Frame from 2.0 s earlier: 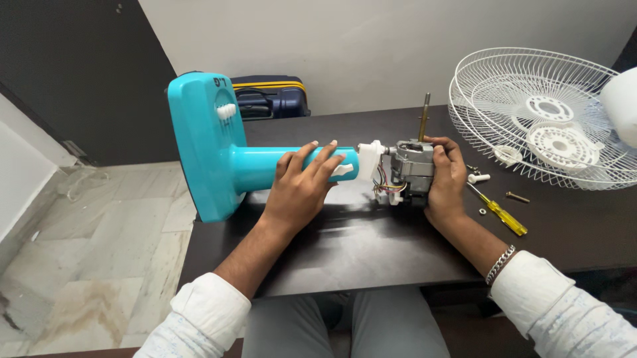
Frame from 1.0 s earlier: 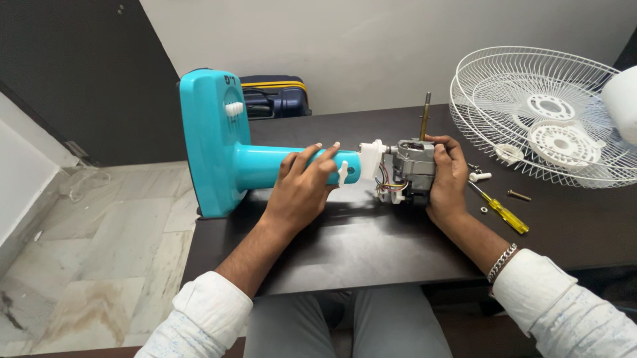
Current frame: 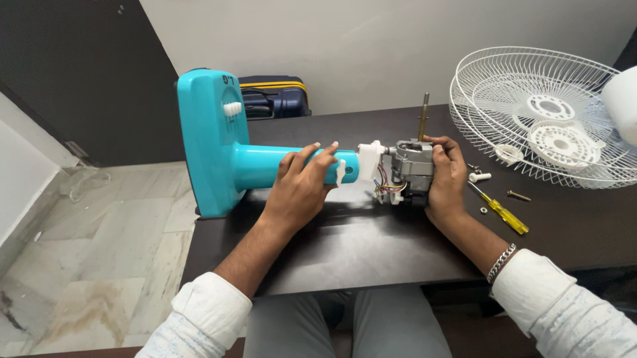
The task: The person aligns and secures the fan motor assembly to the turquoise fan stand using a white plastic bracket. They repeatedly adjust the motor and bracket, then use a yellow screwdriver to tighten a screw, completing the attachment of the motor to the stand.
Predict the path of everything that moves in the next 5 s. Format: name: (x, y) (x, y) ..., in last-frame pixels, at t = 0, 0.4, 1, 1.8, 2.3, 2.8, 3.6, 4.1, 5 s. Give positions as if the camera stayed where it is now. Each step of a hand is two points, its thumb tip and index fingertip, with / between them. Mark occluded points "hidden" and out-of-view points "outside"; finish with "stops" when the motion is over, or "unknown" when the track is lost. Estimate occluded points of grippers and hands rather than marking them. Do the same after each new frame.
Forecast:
left hand: (335, 185)/(335, 158) (327, 179)/(350, 169) (336, 183)/(339, 161) (331, 183)/(350, 163) (334, 186)/(333, 152) (330, 182)/(341, 171) (335, 182)/(330, 162) (322, 181)/(346, 179) (325, 178)/(352, 161)

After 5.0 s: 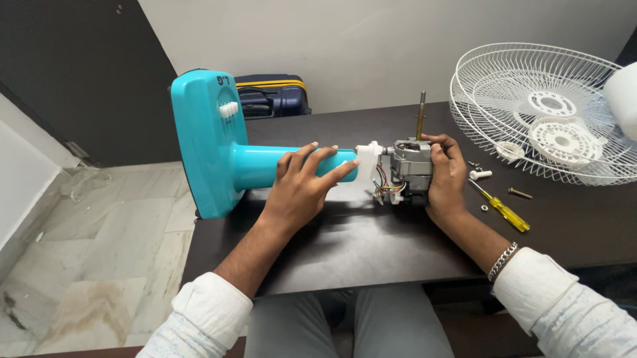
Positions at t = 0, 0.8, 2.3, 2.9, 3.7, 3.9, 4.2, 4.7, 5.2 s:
left hand: (324, 178)/(351, 161) (328, 178)/(344, 164) (325, 178)/(349, 168) (335, 185)/(327, 168) (332, 182)/(325, 175) (322, 179)/(346, 174) (333, 184)/(332, 184) (331, 187)/(332, 169) (321, 180)/(349, 177)

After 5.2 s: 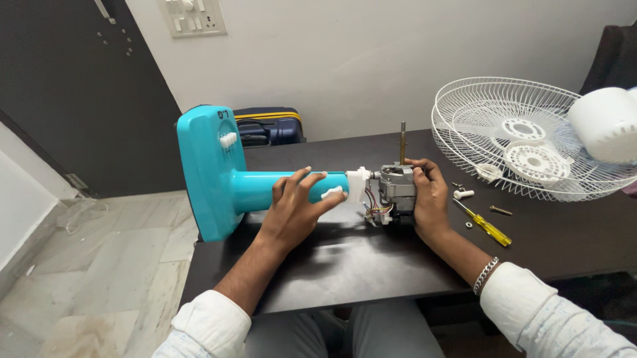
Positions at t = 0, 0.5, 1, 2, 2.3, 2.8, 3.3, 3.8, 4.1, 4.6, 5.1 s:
left hand: (315, 199)/(341, 196) (323, 202)/(325, 201) (320, 204)/(315, 188) (321, 201)/(328, 201) (322, 198)/(335, 188) (320, 201)/(331, 203) (322, 200)/(337, 189) (321, 200)/(337, 201) (321, 200)/(320, 192) (322, 200)/(338, 199) (319, 199)/(313, 204)

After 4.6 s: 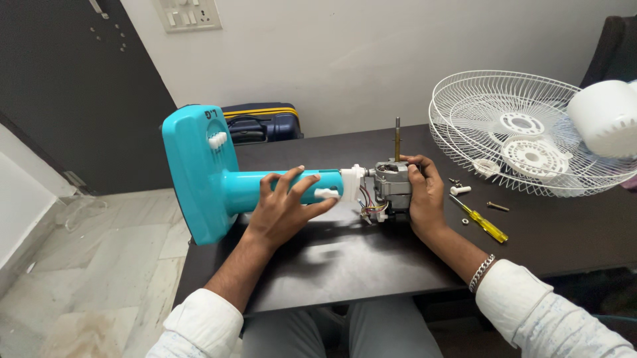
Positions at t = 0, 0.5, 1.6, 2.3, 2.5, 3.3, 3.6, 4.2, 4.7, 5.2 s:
long metal bolt: (499, 207) (499, 207) (499, 207) (499, 207) (499, 207) (499, 207) (499, 207) (499, 207) (499, 207) (480, 205)
left hand: (317, 198)/(333, 197) (314, 197)/(308, 202) (311, 196)/(323, 198) (320, 200)/(327, 190) (322, 202)/(323, 188) (324, 203)/(321, 182) stops
right hand: (412, 168)/(408, 163) (412, 168)/(408, 163) (414, 166)/(410, 161) (415, 166)/(411, 161) (415, 166)/(412, 161) (417, 165)/(413, 161) (414, 166)/(410, 163) (409, 168)/(403, 158) (413, 170)/(413, 154) (479, 202)/(482, 192)

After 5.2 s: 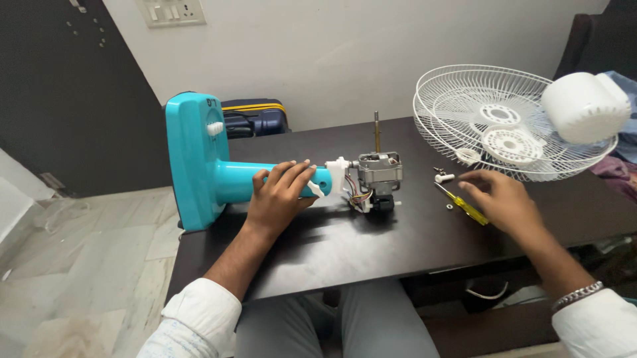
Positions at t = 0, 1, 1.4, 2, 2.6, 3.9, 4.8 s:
metal fan motor with white bracket: (377, 179) (377, 179) (377, 179) (377, 179) (377, 179) (377, 177) (363, 172)
long metal bolt: (463, 187) (428, 186) (332, 200) hidden hidden (324, 185) (324, 185)
right hand: (462, 187)/(464, 178) (431, 196)/(430, 183) (337, 208)/(342, 204) (326, 192)/(335, 190) (334, 194)/(327, 191) (370, 187)/(405, 149) (348, 192)/(376, 151)

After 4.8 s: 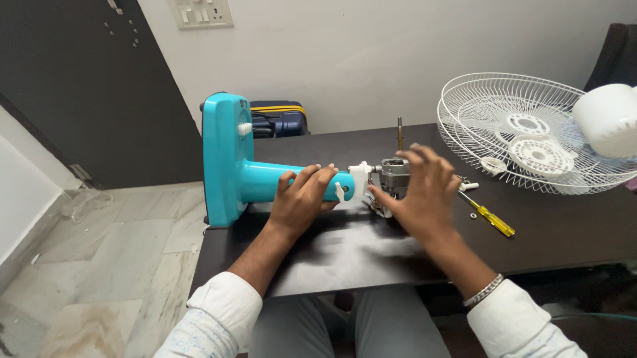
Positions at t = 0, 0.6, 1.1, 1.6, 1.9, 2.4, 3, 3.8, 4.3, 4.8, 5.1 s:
right hand: (370, 195)/(400, 156) (364, 212)/(385, 161) (346, 207)/(335, 185) (335, 219)/(349, 186) (334, 220)/(348, 186) (334, 222)/(348, 181) (341, 207)/(338, 191) (339, 198)/(345, 189) (353, 193)/(354, 187) (345, 202)/(339, 189) (344, 196)/(342, 188)

